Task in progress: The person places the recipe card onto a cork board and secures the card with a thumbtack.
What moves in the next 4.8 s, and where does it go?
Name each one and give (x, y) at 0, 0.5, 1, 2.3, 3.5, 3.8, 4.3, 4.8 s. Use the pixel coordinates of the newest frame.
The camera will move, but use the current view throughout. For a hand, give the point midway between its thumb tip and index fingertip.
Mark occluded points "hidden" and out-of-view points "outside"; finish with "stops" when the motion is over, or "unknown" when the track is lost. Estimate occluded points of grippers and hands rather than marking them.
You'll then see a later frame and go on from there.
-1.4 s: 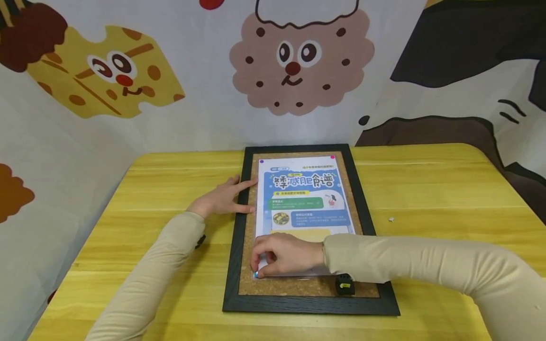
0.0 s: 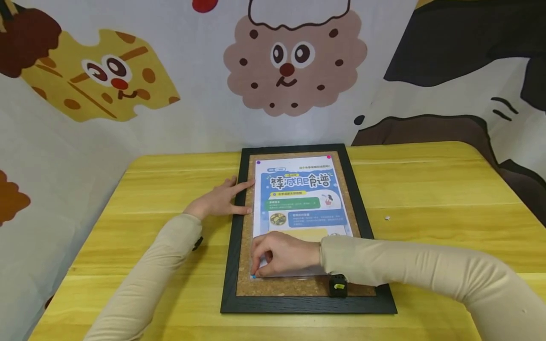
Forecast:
right hand: (255, 278) (255, 276) (256, 277) (301, 254) (364, 214) (379, 212) (390, 214) (392, 218)

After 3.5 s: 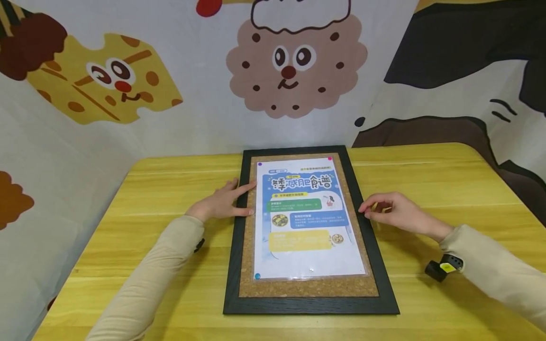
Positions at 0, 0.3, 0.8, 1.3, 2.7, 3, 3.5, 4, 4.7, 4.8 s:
white thumbtack: (388, 219) (388, 219) (388, 219) (388, 219) (375, 219) (373, 218) (373, 213) (377, 213) (369, 225) (368, 228)
right hand: (365, 214) (380, 212) (391, 214) (393, 219) (380, 220) (377, 219) (375, 214) (378, 214) (370, 228) (369, 231)

